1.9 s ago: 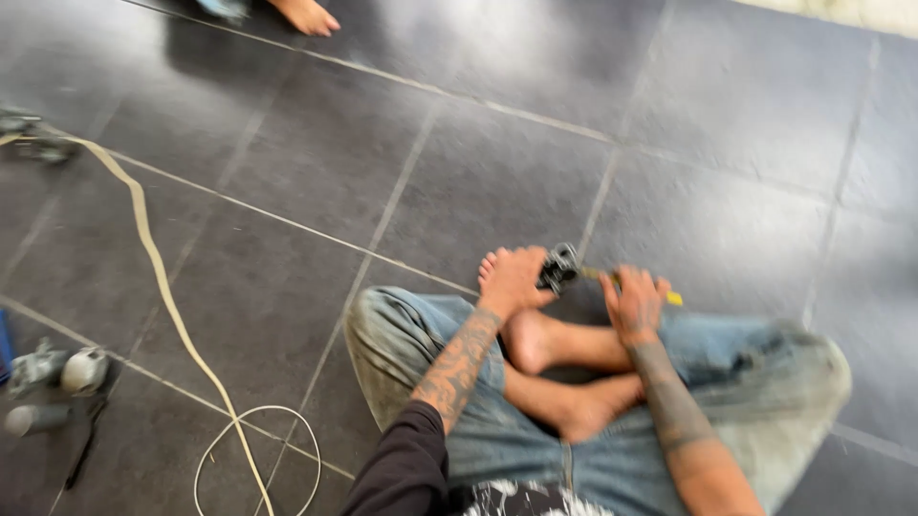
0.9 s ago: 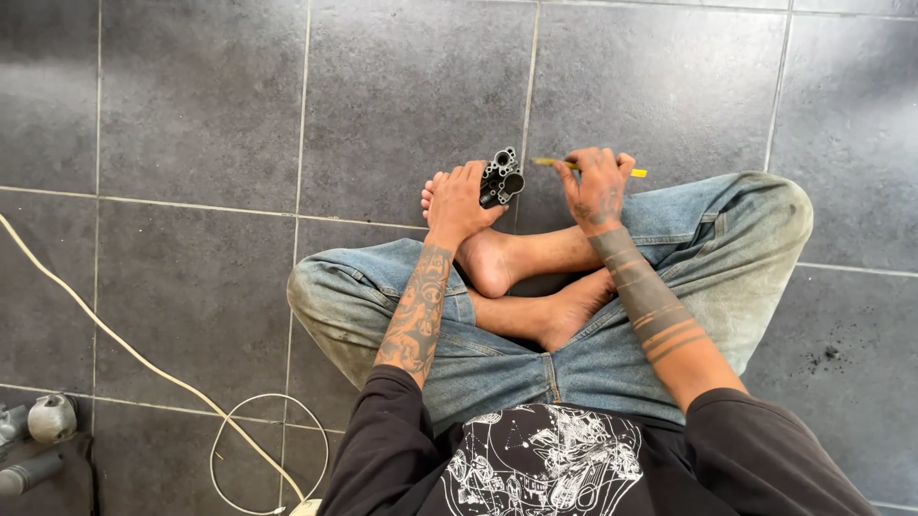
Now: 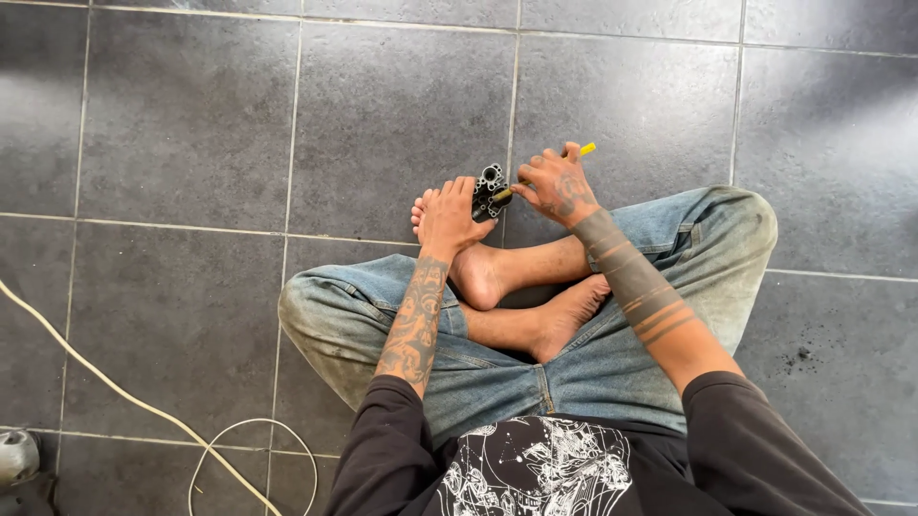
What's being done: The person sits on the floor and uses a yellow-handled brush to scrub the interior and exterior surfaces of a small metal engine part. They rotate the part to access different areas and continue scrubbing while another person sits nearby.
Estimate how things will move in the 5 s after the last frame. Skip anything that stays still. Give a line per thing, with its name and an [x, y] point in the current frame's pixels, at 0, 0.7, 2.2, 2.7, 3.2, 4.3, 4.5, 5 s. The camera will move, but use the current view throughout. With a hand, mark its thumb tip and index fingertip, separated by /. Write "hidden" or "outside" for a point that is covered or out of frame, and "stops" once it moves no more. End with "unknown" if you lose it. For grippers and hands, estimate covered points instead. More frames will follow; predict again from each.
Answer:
yellow-handled brush: [544, 172] [541, 167] [554, 190] [555, 181] [548, 188] [559, 181] [553, 184] [547, 188]
left hand: [492, 225]/[475, 189] [488, 228]/[466, 194] [489, 208]/[468, 184] stops
right hand: [513, 188]/[529, 182] [508, 178]/[525, 175] [518, 190]/[535, 194] [529, 174]/[541, 176] [515, 185]/[525, 180] [530, 172]/[544, 173] [524, 176]/[539, 175] [515, 183]/[530, 178]

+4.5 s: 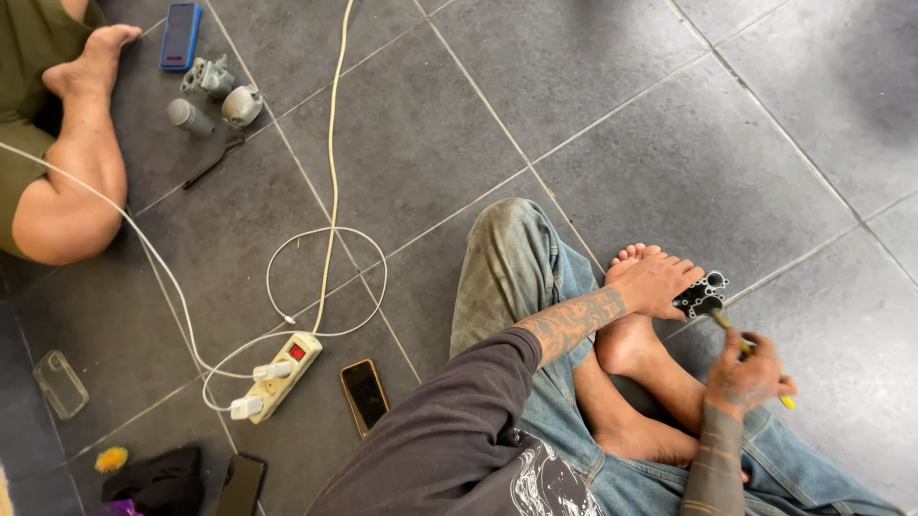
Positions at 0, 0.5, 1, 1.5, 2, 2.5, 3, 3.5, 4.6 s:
yellow-handled brush: [749, 353] [741, 350] [742, 350] [740, 351] [733, 350] [742, 356] [742, 355] [736, 355] [726, 354]
left hand: [686, 317]/[688, 284] [685, 314]/[687, 281] [685, 317]/[688, 280] [682, 317]/[687, 280] [680, 323]/[692, 277] [672, 323]/[680, 283] [679, 323]/[685, 282] [663, 325]/[676, 291] [681, 316]/[699, 271]
right hand: [735, 323]/[744, 334] [721, 320]/[734, 328] [722, 320]/[738, 329] [715, 322]/[731, 329] [704, 324]/[725, 331] [720, 328]/[735, 338] [716, 326]/[730, 338] [719, 333]/[736, 331] [722, 362]/[725, 347]

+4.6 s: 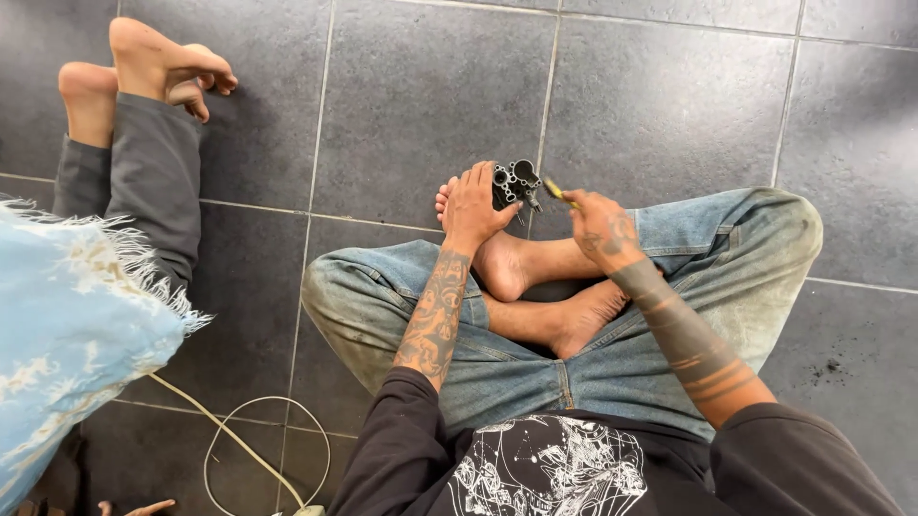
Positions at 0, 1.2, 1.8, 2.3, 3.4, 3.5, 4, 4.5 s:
yellow-handled brush: [569, 202] [538, 191] [524, 180] [570, 192] [531, 181] [540, 188] [549, 167] [568, 200]
right hand: [573, 211]/[565, 198] [543, 204]/[530, 191] [528, 187]/[516, 176] [575, 199]/[566, 188] [531, 184]/[529, 182] [545, 199]/[536, 189] [550, 173]/[540, 166] [576, 210]/[563, 197]

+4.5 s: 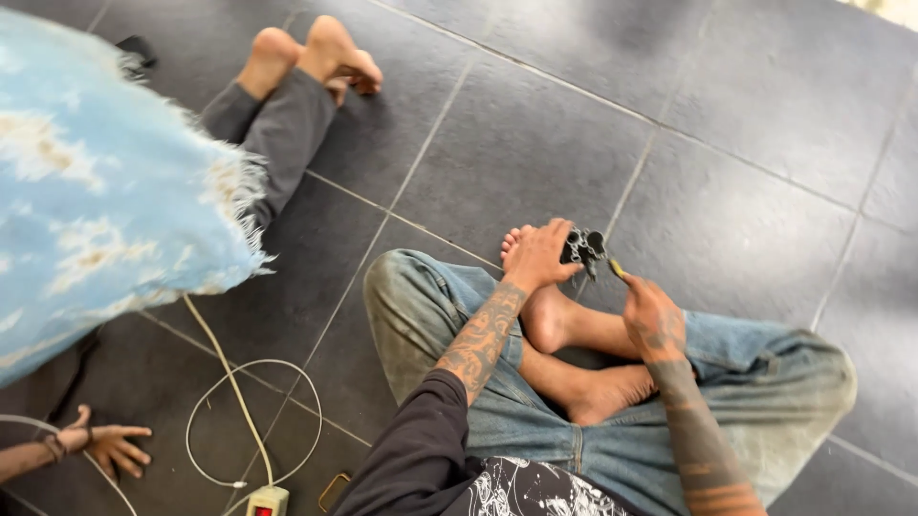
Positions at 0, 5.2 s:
yellow-handled brush: [627, 280] [674, 245]
left hand: [580, 270]/[571, 225] [426, 488]/[432, 480]
right hand: [632, 290]/[623, 276] [639, 238]/[643, 243]

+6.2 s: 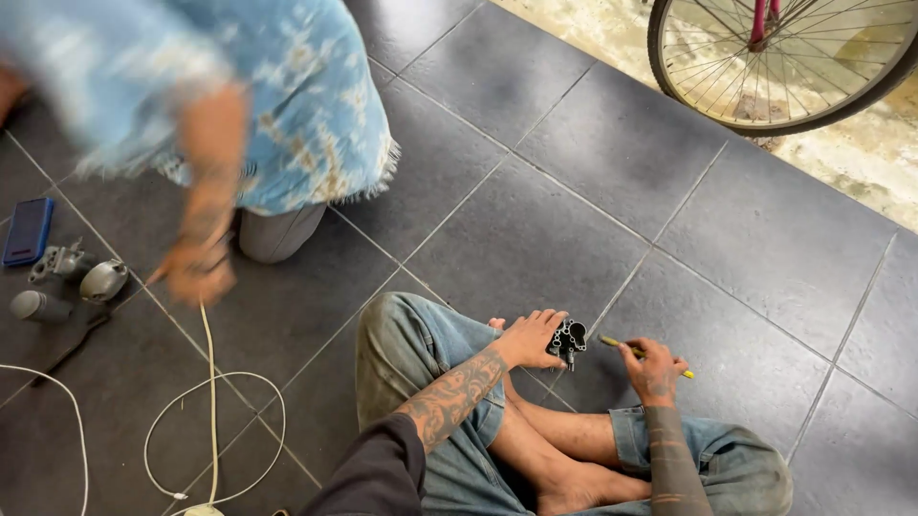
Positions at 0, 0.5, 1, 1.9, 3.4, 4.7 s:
yellow-handled brush: [645, 355] [617, 354] [631, 351] [633, 350] [622, 354] [632, 354]
left hand: [565, 367]/[566, 312] [561, 355]/[565, 315] [555, 350]/[564, 318] [560, 362]/[562, 312] stops
right hand: [617, 342]/[622, 343] [601, 343]/[607, 345] stops

